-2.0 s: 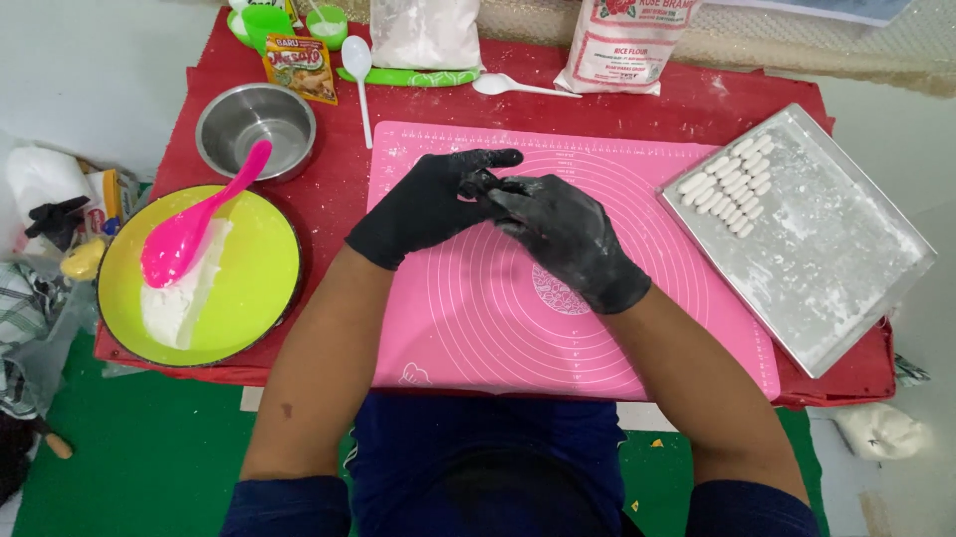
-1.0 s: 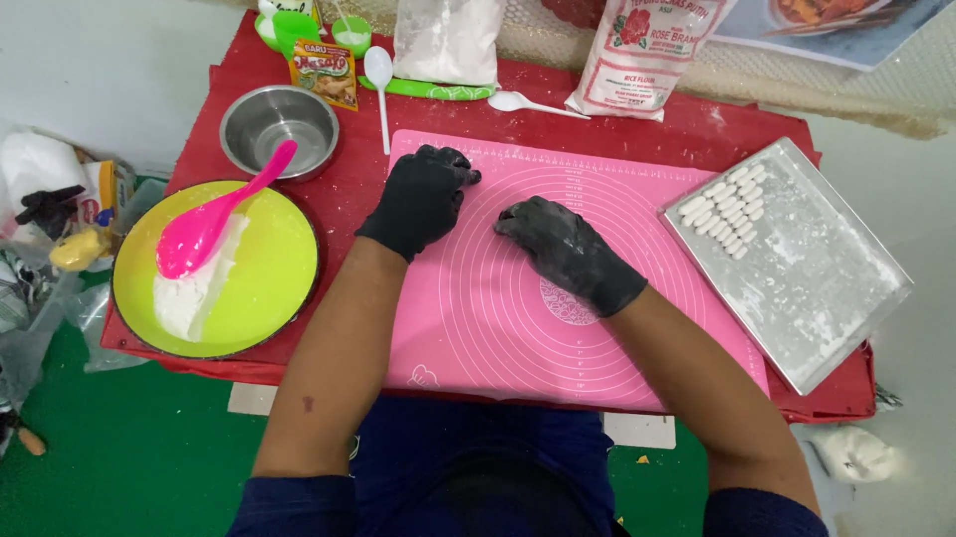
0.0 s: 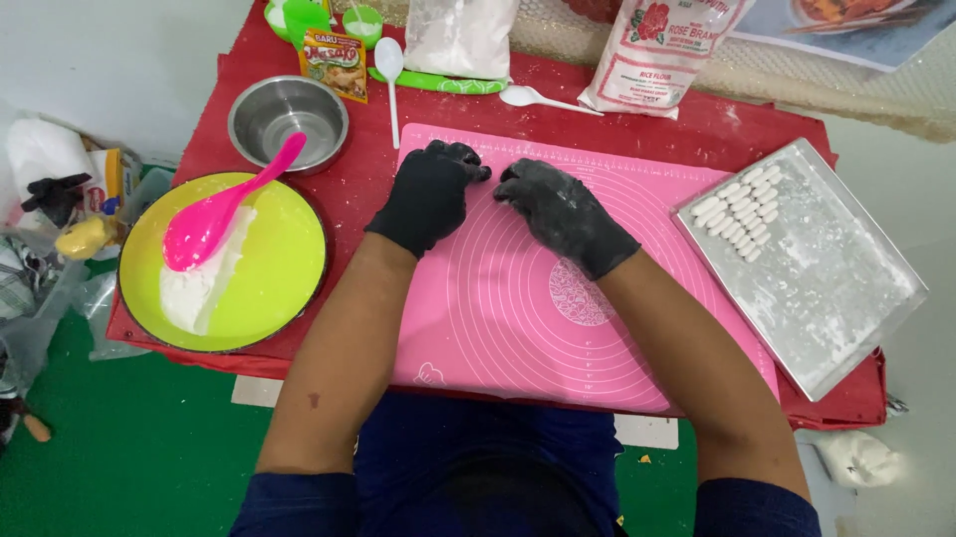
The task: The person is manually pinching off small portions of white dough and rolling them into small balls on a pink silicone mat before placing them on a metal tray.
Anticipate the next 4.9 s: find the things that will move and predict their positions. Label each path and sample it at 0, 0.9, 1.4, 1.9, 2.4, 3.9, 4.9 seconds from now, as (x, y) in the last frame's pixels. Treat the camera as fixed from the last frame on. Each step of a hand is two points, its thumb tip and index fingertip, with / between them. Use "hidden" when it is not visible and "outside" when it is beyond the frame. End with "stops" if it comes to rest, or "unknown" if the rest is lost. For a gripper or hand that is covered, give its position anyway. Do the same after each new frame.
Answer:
right hand: (507, 202)/(503, 197) (529, 239)/(513, 220) (560, 219)/(545, 206) (566, 217)/(565, 202) (581, 211)/(574, 199) (538, 262)/(536, 254) (551, 301)/(549, 251)

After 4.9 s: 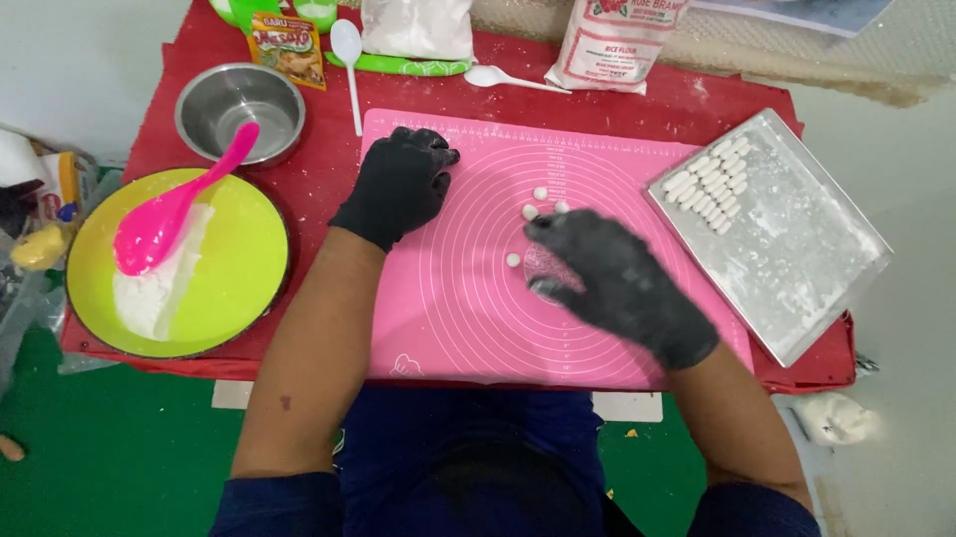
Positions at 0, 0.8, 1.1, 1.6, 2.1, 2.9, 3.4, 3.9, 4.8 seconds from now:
small white dough piece: (512, 260) (512, 260) (512, 260) (512, 260) (513, 260) (526, 273) (495, 228) (523, 269) (640, 240)
right hand: (526, 283)/(522, 233) (538, 353)/(536, 276) (509, 330)/(511, 250) (507, 334)/(504, 247) (501, 324)/(504, 239) (541, 371)/(538, 281) (468, 258)/(469, 169) (534, 361)/(527, 276) (624, 265)/(637, 239)

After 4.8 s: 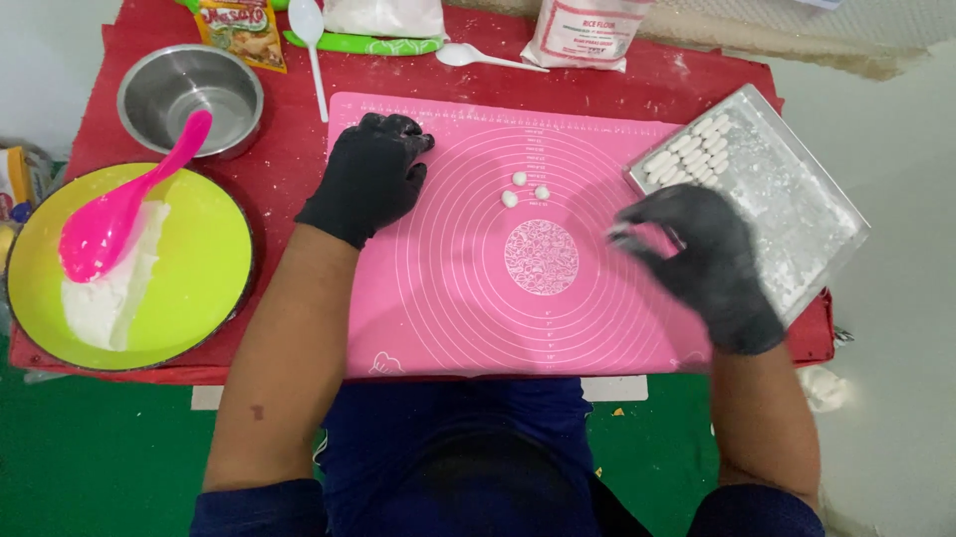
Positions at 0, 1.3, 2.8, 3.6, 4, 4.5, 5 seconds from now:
small white dough piece: (617, 230) (728, 176) hidden hidden hidden hidden hidden
left hand: (423, 169)/(425, 144) (424, 167)/(430, 137) (384, 174)/(376, 138) (446, 258)/(449, 231) (475, 287)/(485, 264) (418, 156)/(410, 151) (421, 152)/(422, 140)
right hand: (604, 252)/(616, 225) (746, 180)/(733, 167) (554, 168)/(549, 147) (552, 171)/(551, 147) (535, 197)/(529, 172) (533, 208)/(531, 199) (485, 261)/(470, 250)

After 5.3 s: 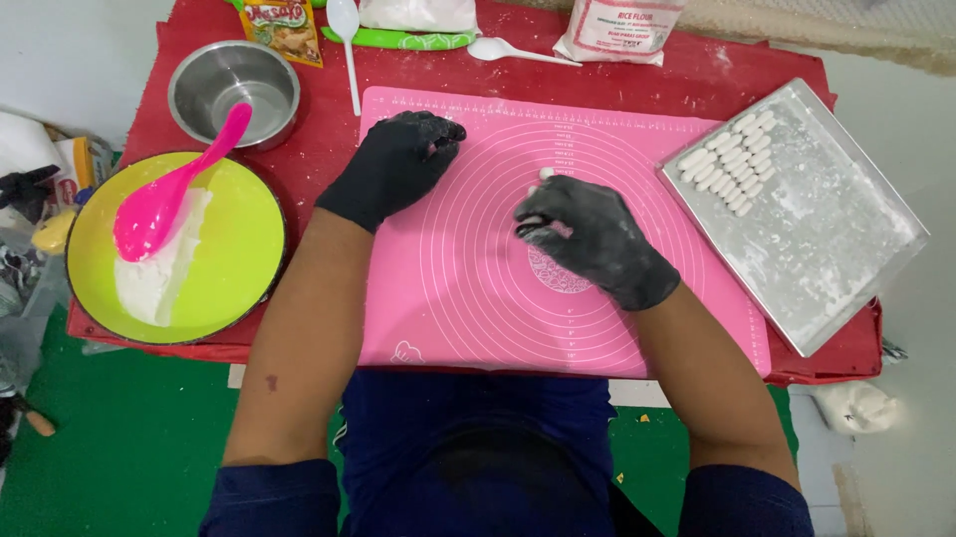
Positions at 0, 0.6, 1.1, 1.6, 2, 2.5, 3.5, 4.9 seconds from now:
small white dough piece: hidden hidden (516, 247) (523, 249) (528, 250) (522, 242) (511, 227) hidden
right hand: (520, 232)/(516, 207) (509, 233)/(491, 225) (527, 265)/(514, 212) (479, 264)/(487, 179) (533, 336)/(528, 246) (470, 257)/(471, 173) (488, 267)/(486, 183) (505, 260)/(489, 209)

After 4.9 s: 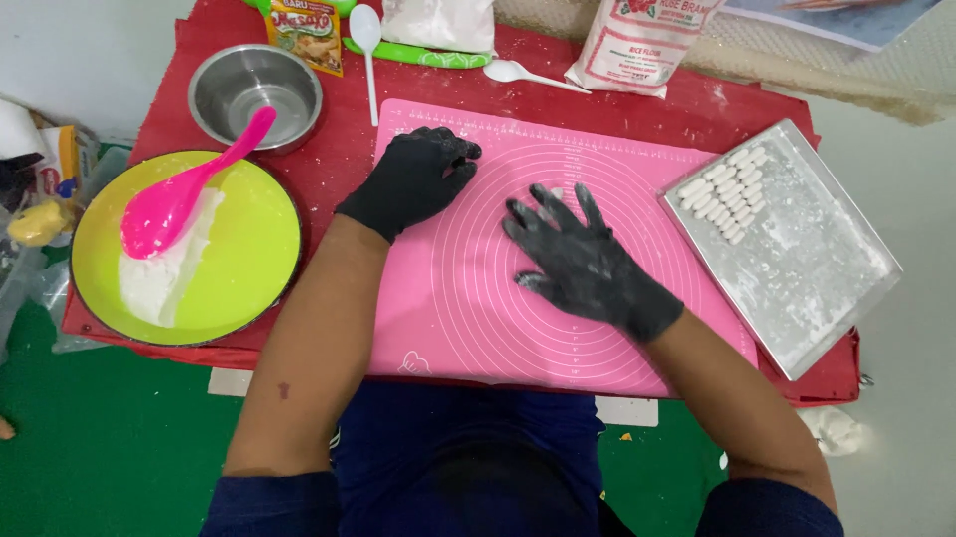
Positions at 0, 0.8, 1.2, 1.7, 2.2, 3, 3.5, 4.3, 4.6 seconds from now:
small white dough piece: hidden (580, 260) (791, 228) (781, 216) (764, 213) hidden hidden hidden hidden
right hand: (514, 275)/(502, 224) (590, 269)/(580, 267) (792, 229)/(796, 221) (783, 220)/(783, 208) (779, 223)/(772, 205) (761, 185)/(762, 168) (540, 225)/(528, 219) (515, 272)/(505, 263) (510, 253)/(496, 238)

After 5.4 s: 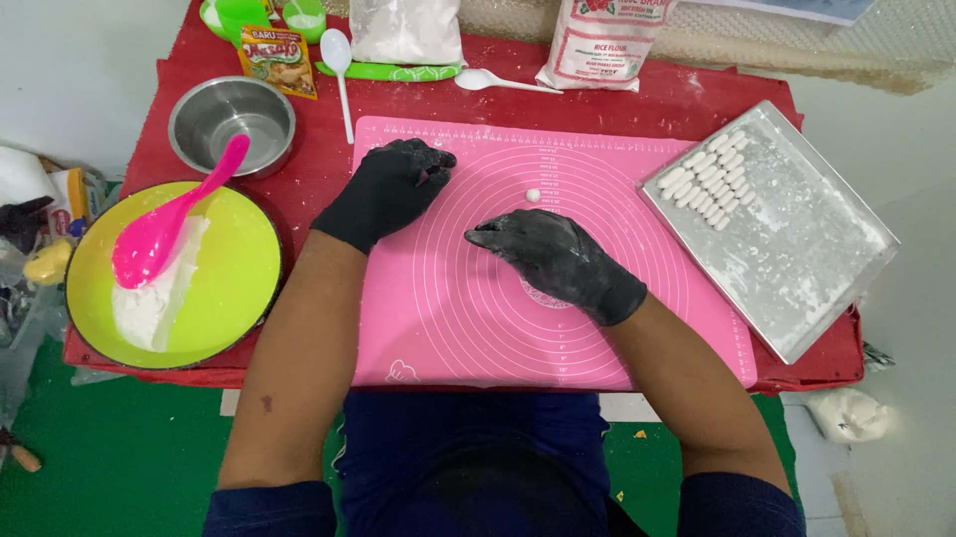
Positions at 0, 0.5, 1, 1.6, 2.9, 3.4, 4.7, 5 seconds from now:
right hand: (493, 252)/(472, 240) (489, 250)/(474, 238) (490, 254)/(476, 239) (485, 269)/(479, 246) (486, 276)/(483, 254) (492, 249)/(478, 244) (490, 260)/(480, 247) (491, 258)/(484, 251)

